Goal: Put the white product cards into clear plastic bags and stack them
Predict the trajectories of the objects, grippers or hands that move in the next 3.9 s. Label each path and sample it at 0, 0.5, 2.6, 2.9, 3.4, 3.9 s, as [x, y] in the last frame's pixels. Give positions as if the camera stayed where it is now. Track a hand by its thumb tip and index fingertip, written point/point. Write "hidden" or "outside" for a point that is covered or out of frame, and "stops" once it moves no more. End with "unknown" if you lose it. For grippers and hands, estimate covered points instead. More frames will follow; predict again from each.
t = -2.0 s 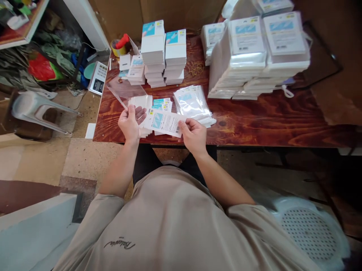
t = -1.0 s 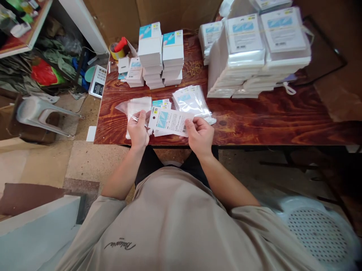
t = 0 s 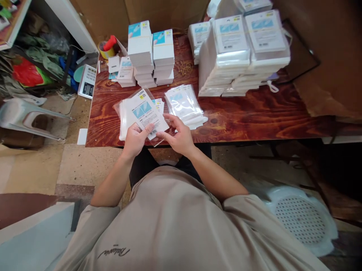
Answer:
white product card: [148, 114] [181, 101] hidden hidden hidden hidden
clear plastic bag: [147, 114] [182, 103] hidden hidden hidden hidden
white product card: hidden [155, 121] [182, 101] [179, 100] stops
clear plastic bag: hidden [132, 116] [183, 103] stops
white product card: hidden hidden [155, 121] [153, 121] [166, 115] [157, 117]
clear plastic bag: hidden hidden [131, 115] [129, 114] [114, 103] [124, 105]
left hand: [155, 125]/[154, 121] [132, 120]/[123, 119] [132, 122]/[123, 120] [126, 121]/[124, 125] [126, 110]/[125, 113] [144, 117]/[143, 118]
right hand: [157, 134]/[163, 115] [187, 107]/[195, 99] [188, 107]/[196, 98] [152, 137]/[153, 130] [177, 116]/[173, 118] [173, 119]/[172, 124]

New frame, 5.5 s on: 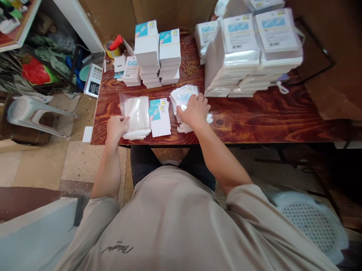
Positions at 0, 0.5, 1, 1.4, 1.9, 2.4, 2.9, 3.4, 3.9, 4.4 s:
white product card: [160, 120] [155, 122] [156, 121] [158, 127] [164, 123] [157, 121] [152, 114] [187, 101] stops
clear plastic bag: [135, 114] [117, 100] [115, 98] [112, 96] [121, 100] [125, 109] [151, 114] [188, 104] stops
white product card: hidden hidden hidden hidden hidden hidden hidden [155, 123] [159, 116] [158, 123]
clear plastic bag: hidden hidden hidden hidden hidden hidden hidden [135, 114] [122, 105] [121, 99]
left hand: [129, 117]/[128, 124] [122, 112]/[126, 119] unknown
right hand: [175, 107]/[188, 98] [161, 135]/[162, 135] [164, 131]/[165, 132] [167, 125]/[166, 124] [173, 121]/[173, 121] [171, 124]/[177, 132] [170, 119]/[174, 108] [160, 132]/[161, 124] [165, 125]/[163, 126] [172, 123]/[174, 134]

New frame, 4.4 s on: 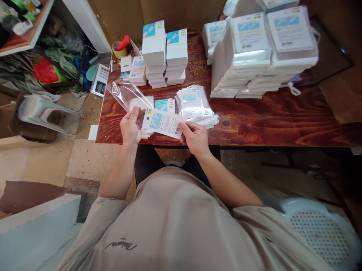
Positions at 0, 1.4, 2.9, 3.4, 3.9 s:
white product card: [164, 123] [195, 101] [195, 101] [195, 101] hidden
clear plastic bag: [128, 98] [197, 102] [197, 102] [197, 102] hidden
white product card: hidden [163, 113] [161, 122] [166, 107] [193, 100]
clear plastic bag: hidden [135, 110] [127, 106] [165, 108] [194, 103]
left hand: [137, 106]/[139, 110] [133, 117]/[130, 120] [142, 110]/[141, 109] [158, 116]/[155, 116] [135, 117]/[132, 121]
right hand: [178, 123]/[179, 134] [163, 134]/[165, 128] [174, 128]/[179, 133] [180, 113]/[184, 104] [163, 127]/[165, 121]

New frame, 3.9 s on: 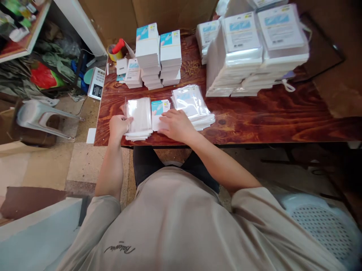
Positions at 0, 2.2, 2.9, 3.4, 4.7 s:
white product card: [159, 114] [188, 102] [188, 102] [188, 102] hidden
clear plastic bag: [137, 114] [189, 104] [189, 104] [189, 104] hidden
white product card: hidden [159, 115] [155, 130] [156, 120] [188, 102]
clear plastic bag: hidden [137, 115] [120, 100] [128, 104] [189, 105]
left hand: [132, 118]/[129, 123] [134, 119]/[130, 122] [126, 107]/[128, 112] [142, 113]/[142, 116] [135, 120]/[128, 121]
right hand: [160, 128]/[162, 122] [158, 127]/[160, 120] [173, 123]/[174, 128] [168, 127]/[169, 129] [192, 108]/[199, 100]

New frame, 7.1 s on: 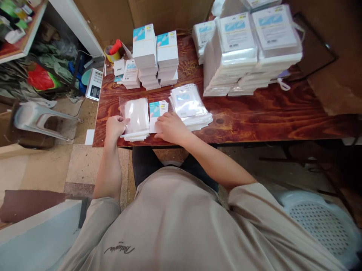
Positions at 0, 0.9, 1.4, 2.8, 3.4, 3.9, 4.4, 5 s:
white product card: [157, 117] [162, 120] [158, 116] [184, 101] stops
clear plastic bag: [133, 114] [113, 102] [127, 112] [185, 103] stops
white product card: hidden hidden hidden [157, 123] [157, 124] [158, 125] [165, 116] [153, 121]
clear plastic bag: hidden hidden hidden [128, 112] [120, 112] [121, 108] [127, 105] [120, 109]
left hand: [130, 119]/[126, 123] [121, 106]/[122, 110] [142, 113]/[140, 115] [125, 117]/[124, 121] [124, 108]/[124, 112] [126, 105]/[128, 109] [139, 113]/[137, 115] [137, 117]/[135, 117]
right hand: [156, 134]/[159, 127] [167, 122]/[168, 126] [174, 116]/[172, 123] [160, 138]/[161, 136] [164, 137]/[165, 138] [174, 117]/[174, 124] [180, 117]/[177, 121] [164, 128]/[167, 133]

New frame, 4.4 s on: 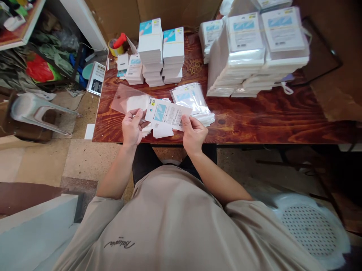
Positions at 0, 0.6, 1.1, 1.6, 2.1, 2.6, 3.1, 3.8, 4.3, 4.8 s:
white product card: [168, 114] [156, 118] [152, 112] [189, 99] [189, 99] [189, 99] [189, 99] [189, 99] [189, 99] hidden
clear plastic bag: [130, 101] [123, 104] [151, 111] [190, 102] [190, 102] [190, 102] [190, 102] [190, 102] [190, 102] hidden
white product card: hidden hidden hidden [161, 122] [160, 119] [156, 121] [149, 116] [137, 113] [133, 107] [192, 92]
clear plastic bag: hidden hidden hidden [137, 112] [122, 95] [128, 98] [116, 107] [125, 110] [132, 107] [192, 94]
left hand: [142, 110]/[140, 112] [139, 113]/[137, 113] [162, 125]/[160, 120] [132, 117]/[128, 120] [126, 107]/[127, 111] [134, 107]/[132, 113] [135, 112]/[131, 115] [137, 114]/[135, 111] [144, 122]/[145, 119] [138, 124]/[142, 120]
right hand: [183, 116]/[179, 119] [167, 126]/[169, 131] [167, 121]/[174, 113] [169, 119]/[171, 114] [166, 128]/[164, 131] [168, 118]/[166, 124] [163, 121]/[158, 124] [150, 119]/[157, 128] [146, 116]/[148, 108] [193, 102]/[202, 96]

